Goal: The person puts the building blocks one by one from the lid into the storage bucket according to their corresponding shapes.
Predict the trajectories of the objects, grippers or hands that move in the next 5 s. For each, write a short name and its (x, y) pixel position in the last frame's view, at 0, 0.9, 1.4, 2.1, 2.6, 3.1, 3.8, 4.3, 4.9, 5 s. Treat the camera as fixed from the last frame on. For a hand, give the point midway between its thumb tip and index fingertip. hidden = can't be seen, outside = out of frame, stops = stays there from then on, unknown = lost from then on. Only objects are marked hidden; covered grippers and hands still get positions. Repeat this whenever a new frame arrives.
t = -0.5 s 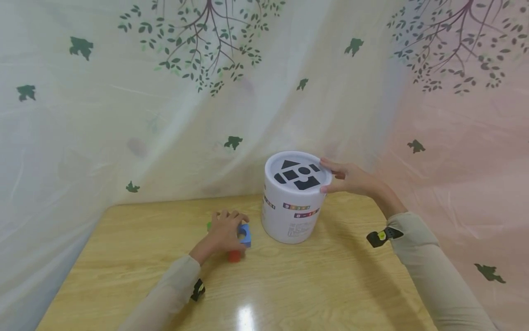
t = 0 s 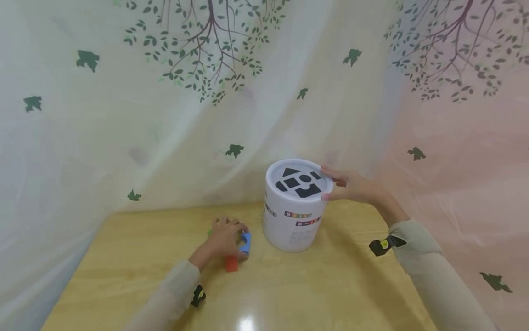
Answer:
blue arch block: (246, 242) (252, 233) (243, 224) (282, 179) (304, 176) (309, 184) (309, 188) stops
left hand: (249, 244) (255, 236) (248, 227) (285, 179) (306, 177) (311, 183) stops

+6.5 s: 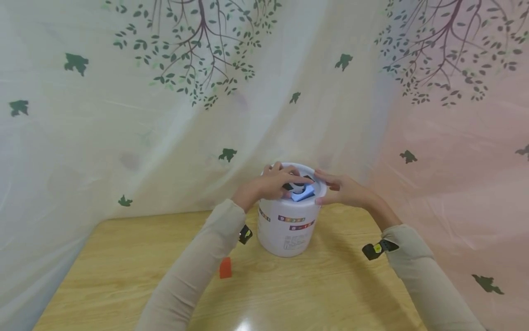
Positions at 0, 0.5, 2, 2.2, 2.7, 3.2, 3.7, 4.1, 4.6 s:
left hand: (302, 188) (305, 187) (216, 209) (210, 221) (205, 232) stops

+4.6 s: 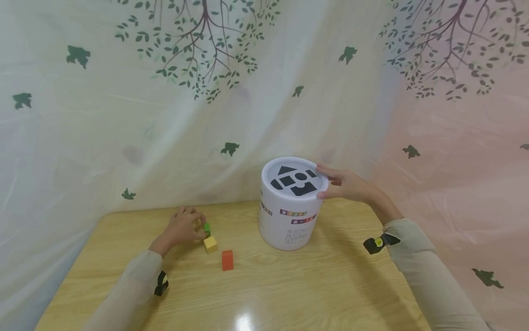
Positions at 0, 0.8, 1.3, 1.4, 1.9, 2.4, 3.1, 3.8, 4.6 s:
small green block: (207, 229) (209, 214) (219, 198) (221, 193) (247, 169) (280, 161) (307, 164) (309, 167) (312, 168)
left hand: (207, 230) (209, 215) (220, 200) (221, 196) (248, 173) (279, 164) (307, 165) (310, 168) (313, 167)

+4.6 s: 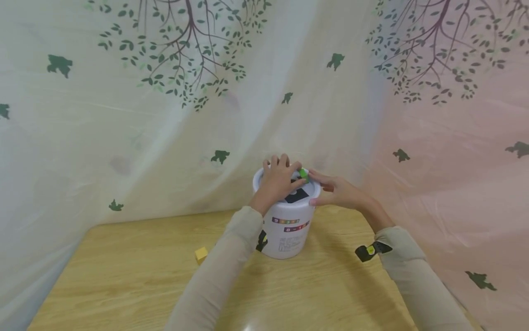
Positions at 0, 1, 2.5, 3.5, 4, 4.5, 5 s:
red triangular block: (218, 271) (218, 271) (218, 271) (220, 268) (226, 257) (227, 256) (229, 251)
left hand: (304, 173) (303, 174) (220, 234) (219, 264) (226, 256) (226, 256) (227, 248)

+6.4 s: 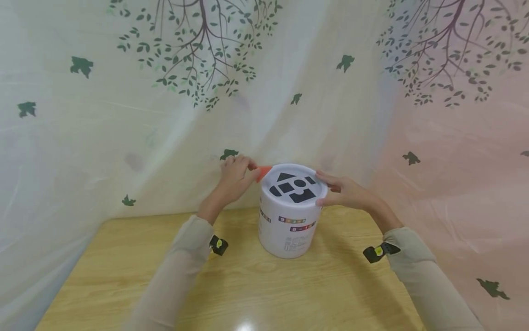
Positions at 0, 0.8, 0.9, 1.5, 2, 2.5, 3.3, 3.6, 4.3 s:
red triangular block: (263, 172) (284, 174) (284, 173) (288, 175) (287, 175) (287, 176) hidden hidden hidden
left hand: (259, 170) (281, 170) (283, 170) (286, 172) (284, 172) (284, 172) (284, 173) (283, 172) (251, 185)

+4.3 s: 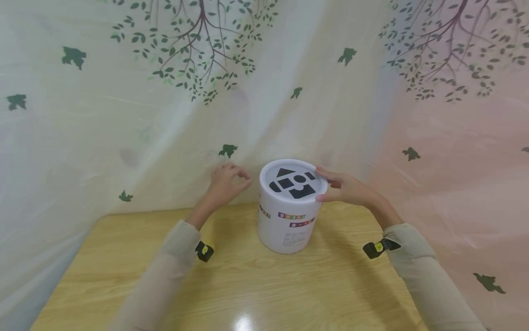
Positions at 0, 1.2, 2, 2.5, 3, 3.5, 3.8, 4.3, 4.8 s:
yellow cube block: hidden (207, 246) (210, 246) (211, 245) (214, 243) (218, 235) (222, 224) (237, 200) (249, 182)
left hand: (251, 181) (208, 244) (210, 248) (211, 248) (215, 246) (220, 238) (225, 226) (236, 202) (250, 185)

